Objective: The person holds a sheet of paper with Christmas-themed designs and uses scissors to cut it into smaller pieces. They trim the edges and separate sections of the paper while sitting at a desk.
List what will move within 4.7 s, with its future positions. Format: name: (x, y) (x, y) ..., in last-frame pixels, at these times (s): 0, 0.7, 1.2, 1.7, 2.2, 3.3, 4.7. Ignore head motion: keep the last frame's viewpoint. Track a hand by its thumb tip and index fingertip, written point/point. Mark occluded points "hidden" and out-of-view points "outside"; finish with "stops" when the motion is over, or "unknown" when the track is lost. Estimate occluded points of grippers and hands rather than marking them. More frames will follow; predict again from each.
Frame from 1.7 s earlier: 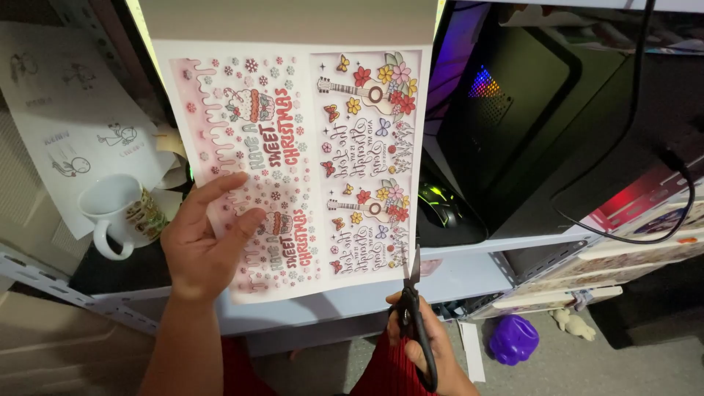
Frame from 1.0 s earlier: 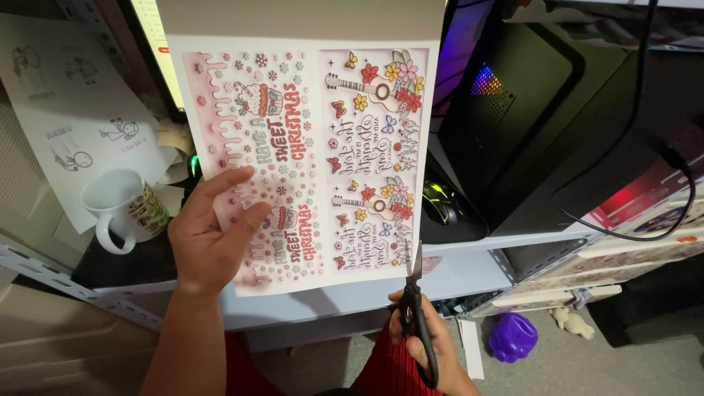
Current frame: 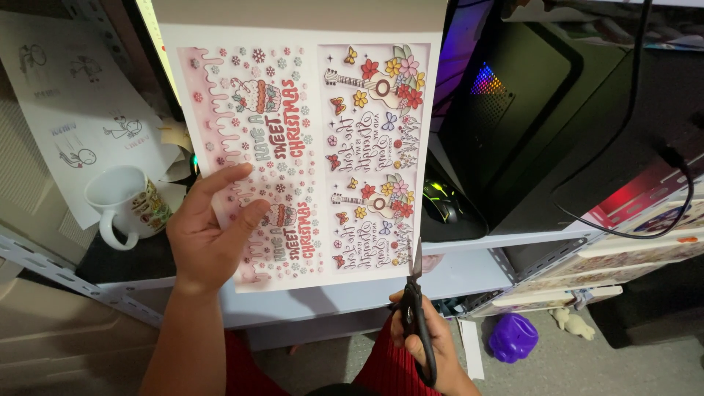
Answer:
printed sheet of paper with Christmas and guitar designs: (310, 140) (311, 141) (310, 139) (308, 141) (307, 140) (306, 141) (313, 164)
left hand: (263, 203)/(241, 173) (262, 204)/(240, 172) (263, 203)/(241, 172) (261, 205)/(239, 172) (260, 204)/(237, 171) (259, 205)/(237, 172) (274, 228)/(246, 175)

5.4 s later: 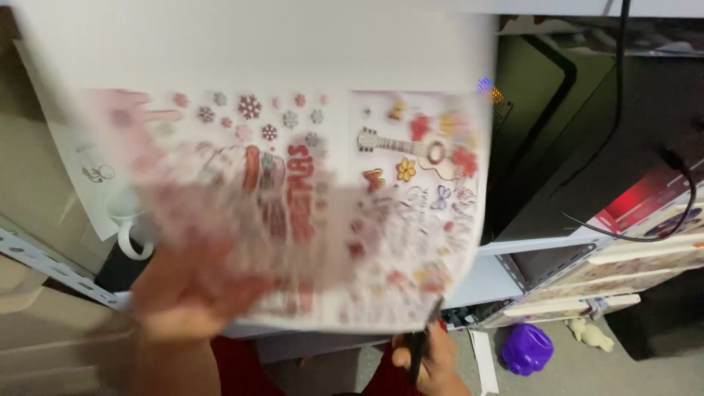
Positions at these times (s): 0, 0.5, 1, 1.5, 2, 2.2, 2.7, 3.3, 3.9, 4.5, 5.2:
printed sheet of paper with Christmas and guitar designs: (308, 165) (341, 178) (348, 194) (345, 190) (344, 189) (344, 189) (338, 193) (335, 182) (339, 194) (340, 199) (345, 210)
black-handled scissors: (421, 339) (415, 332) (422, 344) (420, 341) (418, 341) (418, 340) (418, 328) (417, 316) (420, 316) (422, 319) (428, 318)
left hand: (192, 226)/(208, 245) (290, 245)/(281, 217) (295, 257)/(288, 228) (293, 256)/(284, 225) (292, 256)/(281, 224) (292, 256)/(281, 223) (285, 262)/(273, 229) (283, 253)/(272, 219) (285, 260)/(275, 227) (288, 263)/(279, 230) (291, 270)/(285, 237)
right hand: (399, 360)/(401, 340) (400, 360)/(394, 327) (408, 368)/(402, 329) (406, 365)/(399, 328) (404, 365)/(397, 329) (402, 363)/(395, 330) (393, 346)/(391, 319) (391, 332)/(389, 312) (394, 335)/(396, 301) (396, 337)/(397, 305) (404, 344)/(407, 298)

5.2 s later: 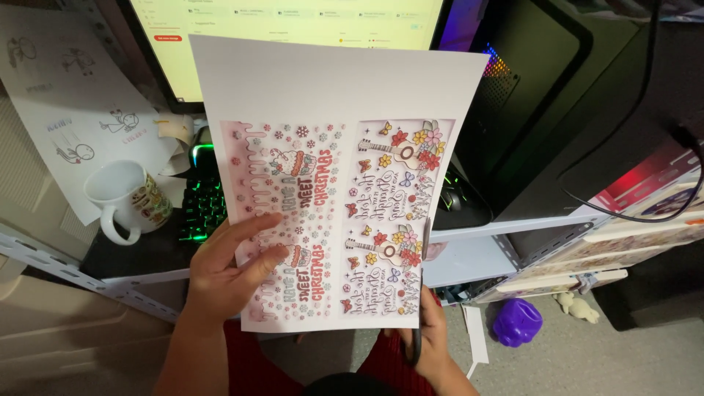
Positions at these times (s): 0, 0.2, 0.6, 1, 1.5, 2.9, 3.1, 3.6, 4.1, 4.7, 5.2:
printed sheet of paper with Christmas and guitar designs: (336, 191) (335, 192) (336, 193) (338, 198) (339, 205) (340, 219) (340, 220) (342, 226) (349, 234) (354, 241) (356, 243)
black-handled scissors: (421, 295) (420, 294) (420, 295) (424, 296) (424, 285) (427, 267) (428, 267) (435, 240) (439, 251) (453, 225) (450, 248)
left hand: (283, 254)/(275, 222) (282, 254)/(273, 222) (282, 255)/(274, 223) (285, 260)/(279, 227) (284, 262)/(276, 233) (283, 275)/(276, 246) (284, 276)/(277, 247) (286, 278)/(281, 250) (289, 282)/(286, 255) (294, 285)/(292, 260) (296, 288)/(295, 261)
right hand: (399, 321)/(401, 276) (397, 319)/(397, 276) (397, 317)/(396, 279) (399, 318)/(398, 283) (396, 310)/(400, 266) (394, 306)/(403, 263) (396, 304)/(401, 264) (402, 303)/(406, 265) (403, 295)/(412, 258) (407, 298)/(422, 252) (410, 290)/(426, 244)

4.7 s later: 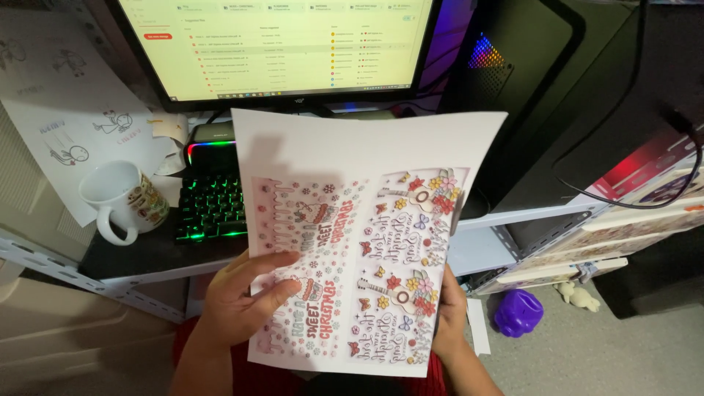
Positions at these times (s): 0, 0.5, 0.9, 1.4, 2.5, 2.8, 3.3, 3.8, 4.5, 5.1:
printed sheet of paper with Christmas and guitar designs: (354, 242) (356, 244) (356, 245) (358, 251) (340, 263) (359, 257) (374, 212) (331, 193) (297, 171) (293, 184)
black-handled scissors: (454, 225) (452, 249) (456, 233) (468, 211) (514, 243) (502, 222) (507, 198) (424, 285) (399, 310) (417, 292)
left hand: (294, 286)/(292, 261) (296, 288)/(295, 262) (297, 289)/(295, 263) (299, 294)/(298, 267) (304, 261)/(334, 247) (314, 246)/(350, 209) (309, 231)/(296, 227) (271, 219)/(270, 211) (224, 231)/(206, 206) (216, 248)/(190, 217)
right hand: (408, 299)/(424, 253) (411, 291)/(428, 245) (411, 290)/(425, 249) (420, 282)/(432, 239) (463, 253)/(498, 217) (446, 247)/(479, 215) (453, 215)/(483, 202) (418, 306)/(403, 285) (404, 339)/(375, 315) (420, 332)/(392, 300)

